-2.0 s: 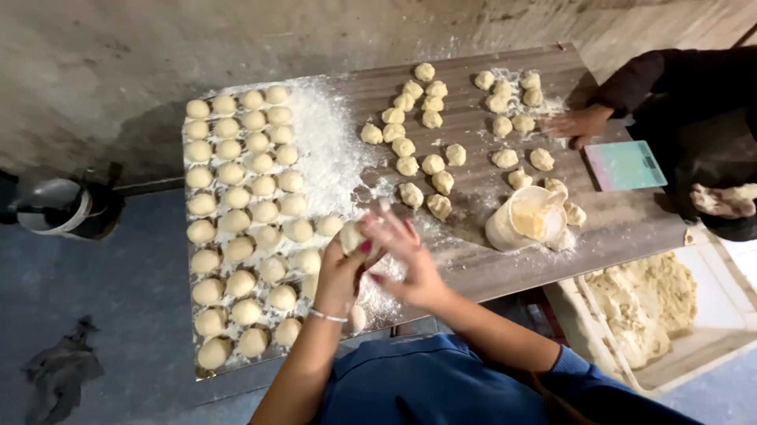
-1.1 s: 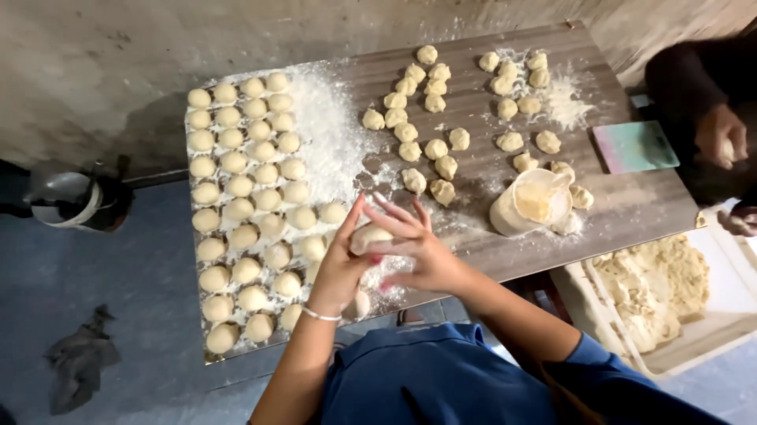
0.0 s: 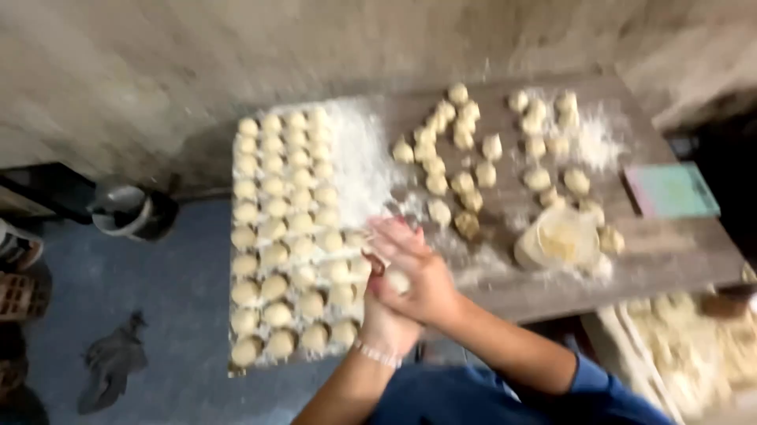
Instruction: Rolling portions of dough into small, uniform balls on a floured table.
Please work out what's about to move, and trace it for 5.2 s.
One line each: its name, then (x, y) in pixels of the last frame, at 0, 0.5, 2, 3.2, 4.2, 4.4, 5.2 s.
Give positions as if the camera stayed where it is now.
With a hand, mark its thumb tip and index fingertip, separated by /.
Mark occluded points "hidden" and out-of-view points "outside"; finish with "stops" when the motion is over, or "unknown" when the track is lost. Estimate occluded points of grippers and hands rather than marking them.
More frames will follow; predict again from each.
pale dough ball: (396, 281) (407, 271) (387, 300) (356, 213) stops
pale dough ball: (439, 213) (439, 213) (439, 213) (439, 213) (373, 259) (374, 269) (412, 275)
left hand: (371, 250)/(398, 223) (360, 246)/(407, 226) (340, 237)/(398, 218) (216, 347)/(225, 350) (355, 286)/(354, 273) (379, 272)/(385, 265) (404, 280)/(413, 268)
right hand: (381, 280)/(370, 243) (387, 268)/(385, 225) (381, 321)/(397, 236) (351, 222)/(348, 204) (388, 260)/(385, 245) (420, 277)/(405, 242) (421, 287)/(420, 249)

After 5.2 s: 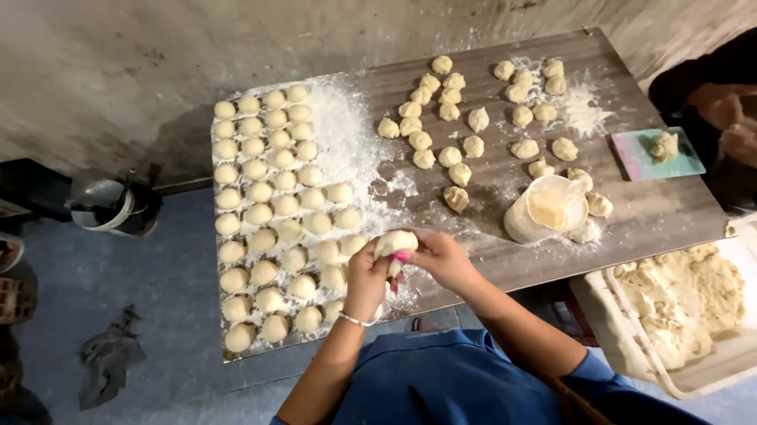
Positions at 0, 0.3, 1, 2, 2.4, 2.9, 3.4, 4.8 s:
pale dough ball: (395, 246) (382, 243) (396, 234) (381, 220) (396, 237) (368, 243) hidden (374, 267)
left hand: (388, 252)/(396, 240) (385, 245)/(374, 217) (401, 240)/(405, 226) (390, 228)/(395, 212) (412, 251)/(399, 205) (365, 232)/(374, 185) (331, 221)/(377, 202) (345, 203)/(379, 183)
right hand: (404, 257)/(400, 219) (410, 262)/(392, 245) (402, 230)/(418, 167) (404, 251)/(395, 221) (405, 236)/(390, 225) (379, 232)/(365, 208) (382, 235)/(362, 210) (360, 259)/(344, 238)

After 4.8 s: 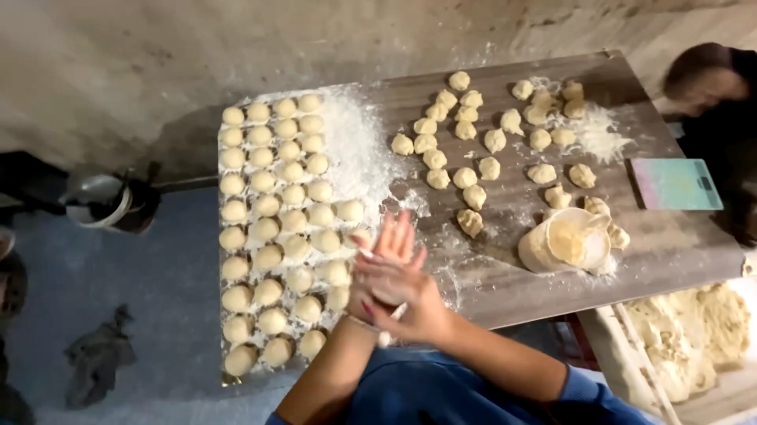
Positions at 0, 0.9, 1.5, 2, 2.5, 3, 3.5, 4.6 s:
pale dough ball: (388, 309) (376, 291) (359, 176) (343, 179) stops
pale dough ball: (438, 178) (438, 178) (438, 178) (438, 178) (437, 177) (374, 253) (379, 304) (381, 300)
left hand: (361, 234)/(398, 214) (343, 249)/(383, 220) (266, 305)/(287, 286) (268, 305)/(287, 291) (290, 293)/(289, 290) (334, 282)/(341, 272) (384, 305)/(388, 294) (387, 309)/(386, 286)
right hand: (376, 304)/(361, 282) (360, 318)/(357, 249) (351, 186)/(357, 169) (347, 188)/(339, 167) (426, 182)/(443, 166) (374, 262)/(375, 246) (378, 315)/(382, 295) (376, 326)/(372, 299)

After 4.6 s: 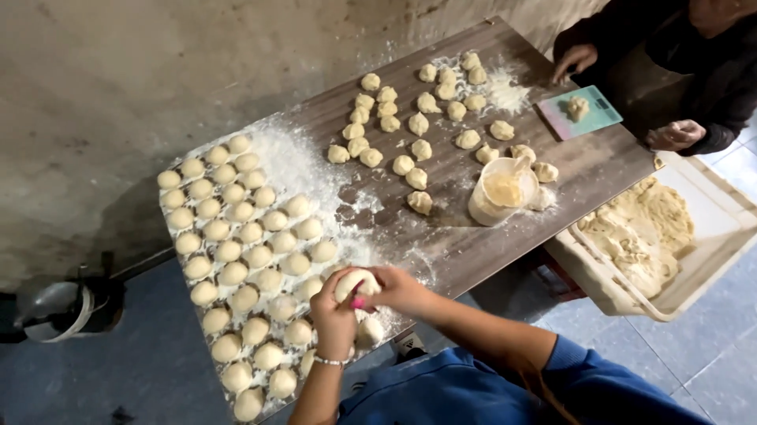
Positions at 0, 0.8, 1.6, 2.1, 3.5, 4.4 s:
pale dough ball: (356, 284) (331, 280) (308, 301) hidden (335, 299) (299, 180)
left hand: (363, 289)/(355, 269) (336, 302)/(326, 246) (235, 283)/(288, 239) (235, 272)/(275, 226) (271, 254)/(308, 215) (297, 331)/(300, 320)
right hand: (357, 305)/(346, 285) (340, 287)/(321, 284) (298, 287)/(286, 284) (280, 374)/(250, 346) (305, 311)/(292, 298) (286, 185)/(291, 167)

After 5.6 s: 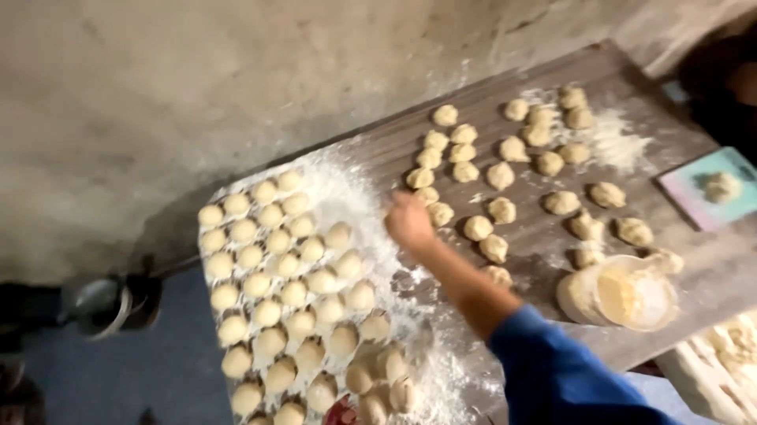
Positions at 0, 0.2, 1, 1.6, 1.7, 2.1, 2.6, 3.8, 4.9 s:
pale dough ball: (400, 201) (379, 325) outside outside outside outside outside hidden outside
right hand: (391, 223)/(388, 211) (381, 334)/(367, 313) outside outside/(366, 399) (381, 419)/(371, 396) outside/(367, 391) outside outside outside

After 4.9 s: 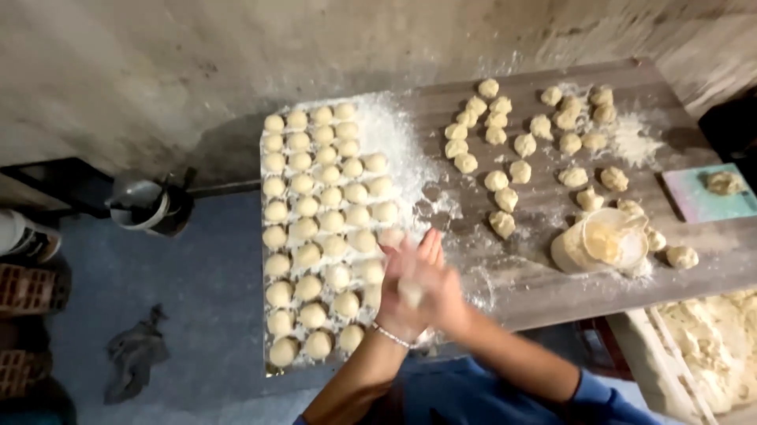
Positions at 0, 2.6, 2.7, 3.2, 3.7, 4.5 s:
pale dough ball: (410, 292) (361, 149) stops
pale dough ball: (465, 163) (459, 188) (434, 214) (382, 286) (380, 280) hidden
left hand: (371, 254)/(405, 234) (296, 325)/(302, 314) (326, 299)/(329, 289) (381, 294)/(387, 290) (378, 305)/(382, 273) (410, 303)/(413, 278)
right hand: (389, 295)/(390, 267) (457, 187)/(458, 190) (432, 217)/(432, 217) (385, 294)/(374, 277) (382, 290)/(377, 276) (364, 309)/(365, 255)

